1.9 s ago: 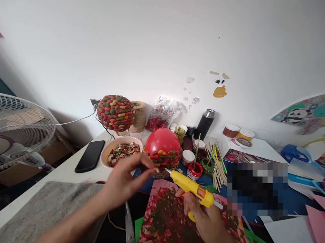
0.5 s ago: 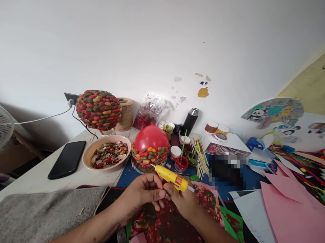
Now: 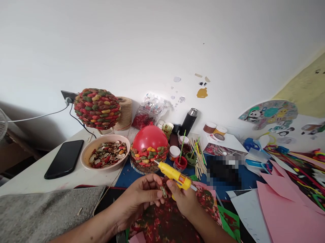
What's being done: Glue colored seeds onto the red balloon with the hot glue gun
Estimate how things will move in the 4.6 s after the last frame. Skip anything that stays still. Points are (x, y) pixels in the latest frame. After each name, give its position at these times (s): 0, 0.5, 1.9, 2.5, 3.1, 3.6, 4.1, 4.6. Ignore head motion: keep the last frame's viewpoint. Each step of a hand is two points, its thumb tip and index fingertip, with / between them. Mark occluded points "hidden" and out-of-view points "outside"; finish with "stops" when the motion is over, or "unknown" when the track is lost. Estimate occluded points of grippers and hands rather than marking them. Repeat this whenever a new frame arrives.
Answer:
yellow hot glue gun: (176, 175) (188, 165) (174, 161) (177, 161) (172, 168) (164, 173) stops
small painted seed shell: (164, 192) (145, 164) hidden hidden (131, 153) (136, 156) stops
left hand: (166, 196)/(162, 186) (144, 166)/(144, 160) (155, 190)/(165, 167) (151, 213)/(172, 178) (129, 153)/(128, 147) (138, 158)/(135, 154) (140, 160)/(136, 156) (141, 161)/(136, 158)
right hand: (168, 178)/(165, 185) (181, 166)/(174, 174) (174, 162)/(154, 165) (177, 160)/(158, 162) (166, 173)/(154, 180) (158, 176)/(151, 185) (158, 174)/(154, 188) (156, 175)/(154, 191)

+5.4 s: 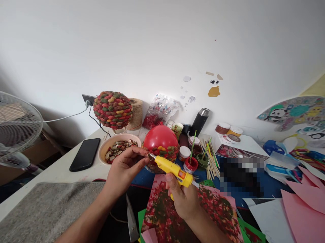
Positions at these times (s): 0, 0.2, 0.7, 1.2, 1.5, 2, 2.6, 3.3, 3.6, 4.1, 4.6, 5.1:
yellow hot glue gun: (175, 171) (175, 172) (174, 171) (174, 171) (173, 171) (173, 171) (172, 171) (170, 173) (168, 173) (183, 165) (181, 166) (178, 168)
small painted seed shell: (149, 155) (149, 155) (149, 156) (148, 156) (148, 155) (147, 155) (146, 154) (146, 154) (145, 152) (107, 138) hidden hidden
left hand: (151, 158)/(147, 155) (150, 158)/(147, 153) (149, 158)/(147, 154) (148, 157)/(146, 154) (147, 157)/(145, 153) (146, 156)/(144, 152) (145, 156)/(143, 152) (146, 155)/(143, 152) (145, 154)/(141, 151) (108, 139)/(101, 136) (146, 146)/(148, 147) (147, 146)/(147, 147)
right hand: (167, 173)/(165, 190) (167, 172)/(165, 189) (167, 171)/(167, 189) (166, 170)/(167, 188) (165, 170)/(167, 188) (165, 170)/(167, 187) (164, 171)/(166, 190) (163, 172)/(165, 192) (161, 173)/(163, 191) (177, 166)/(169, 180) (175, 167)/(167, 180) (172, 170)/(165, 182)

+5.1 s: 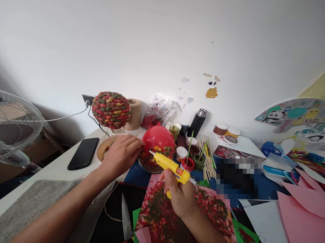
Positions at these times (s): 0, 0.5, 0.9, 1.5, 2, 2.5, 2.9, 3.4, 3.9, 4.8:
yellow hot glue gun: (172, 168) (172, 168) (172, 168) (172, 168) (172, 168) (175, 166) (187, 159) (185, 157) (184, 157) (186, 156)
left hand: (143, 146)/(144, 147) (145, 148)/(148, 148) (146, 149)/(151, 149) (146, 151)/(150, 151) (145, 150)/(151, 151) (144, 151)/(150, 151) (140, 147)/(146, 145) (142, 147)/(142, 139) (141, 149)/(142, 143) (145, 156)/(148, 147)
right hand: (166, 169)/(160, 182) (167, 170)/(160, 180) (166, 170)/(158, 179) (166, 170)/(156, 178) (165, 170)/(156, 180) (169, 166)/(159, 174) (183, 158)/(171, 163) (182, 155)/(171, 160) (181, 156)/(170, 159) (184, 154)/(173, 159)

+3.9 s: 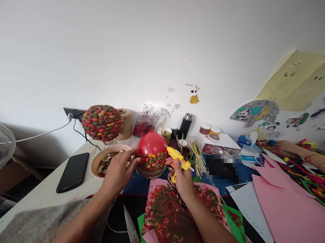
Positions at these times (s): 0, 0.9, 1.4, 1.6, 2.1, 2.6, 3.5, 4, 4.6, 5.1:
yellow hot glue gun: (178, 159) (180, 158) (183, 157) (182, 157) (181, 157) (185, 158) (184, 161) (181, 163) stops
small painted seed shell: hidden hidden hidden hidden hidden hidden hidden hidden (118, 155) (125, 155)
left hand: (138, 157)/(138, 151) (144, 163)/(145, 155) (146, 167)/(149, 156) (137, 158)/(138, 149) (138, 158)/(137, 149) (130, 153)/(131, 146) (112, 167)/(112, 171) (111, 166)/(109, 172) (121, 155)/(115, 156) (130, 155)/(126, 162)
right hand: (176, 158)/(166, 162) (179, 155)/(169, 161) (182, 155)/(171, 160) (181, 155)/(171, 159) (179, 156)/(170, 161) (182, 156)/(171, 162) (181, 160)/(172, 165) (177, 162)/(168, 166) (175, 163)/(166, 170) (174, 164)/(165, 169)

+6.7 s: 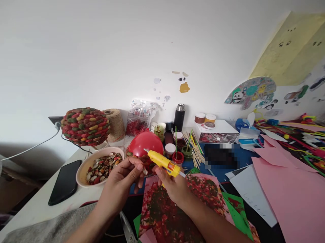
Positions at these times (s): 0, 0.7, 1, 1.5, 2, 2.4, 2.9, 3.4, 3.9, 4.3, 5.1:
yellow hot glue gun: (165, 164) (164, 164) (162, 166) (169, 161) (171, 159) (171, 159) (174, 154) (164, 169) stops
small painted seed shell: (145, 171) (151, 168) (149, 171) (130, 155) (150, 178) (154, 185) (164, 204) (129, 156) (135, 159) stops
left hand: (144, 163)/(141, 168) (152, 171)/(151, 168) (152, 173)/(151, 171) (130, 159)/(130, 156) (150, 179)/(154, 177) (154, 187)/(160, 184) (162, 204)/(167, 206) (129, 158)/(128, 158) (135, 162)/(134, 159) stops
right hand: (156, 167)/(153, 172) (152, 166)/(150, 174) (152, 169)/(144, 172) (163, 165)/(153, 174) (172, 159)/(154, 165) (172, 159)/(152, 166) (176, 152)/(159, 162) (162, 173)/(149, 179) (159, 172)/(151, 185) (158, 173)/(156, 188) (156, 172)/(159, 187)

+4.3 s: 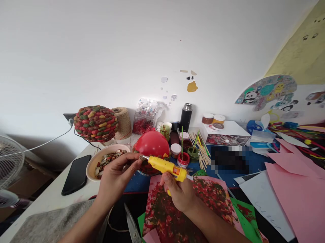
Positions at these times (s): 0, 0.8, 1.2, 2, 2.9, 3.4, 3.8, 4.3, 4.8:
yellow hot glue gun: (168, 169) (167, 169) (167, 169) (166, 169) (166, 168) (166, 168) (165, 168) (160, 172) (172, 163)
small painted seed shell: (142, 158) (141, 157) (141, 157) (140, 156) (139, 156) (139, 156) (139, 157) (135, 153) (132, 149)
left hand: (142, 160)/(141, 157) (142, 161)/(141, 157) (141, 160)/(140, 157) (140, 159)/(139, 156) (139, 158)/(138, 156) (139, 157)/(138, 155) (139, 157)/(137, 155) (136, 155)/(134, 154) (129, 152)/(132, 151)
right hand: (164, 172)/(161, 187) (162, 171)/(164, 187) (162, 171)/(164, 187) (161, 170)/(164, 188) (161, 169)/(163, 185) (160, 168)/(162, 185) (159, 169)/(161, 187) (154, 173)/(160, 188) (169, 162)/(163, 179)

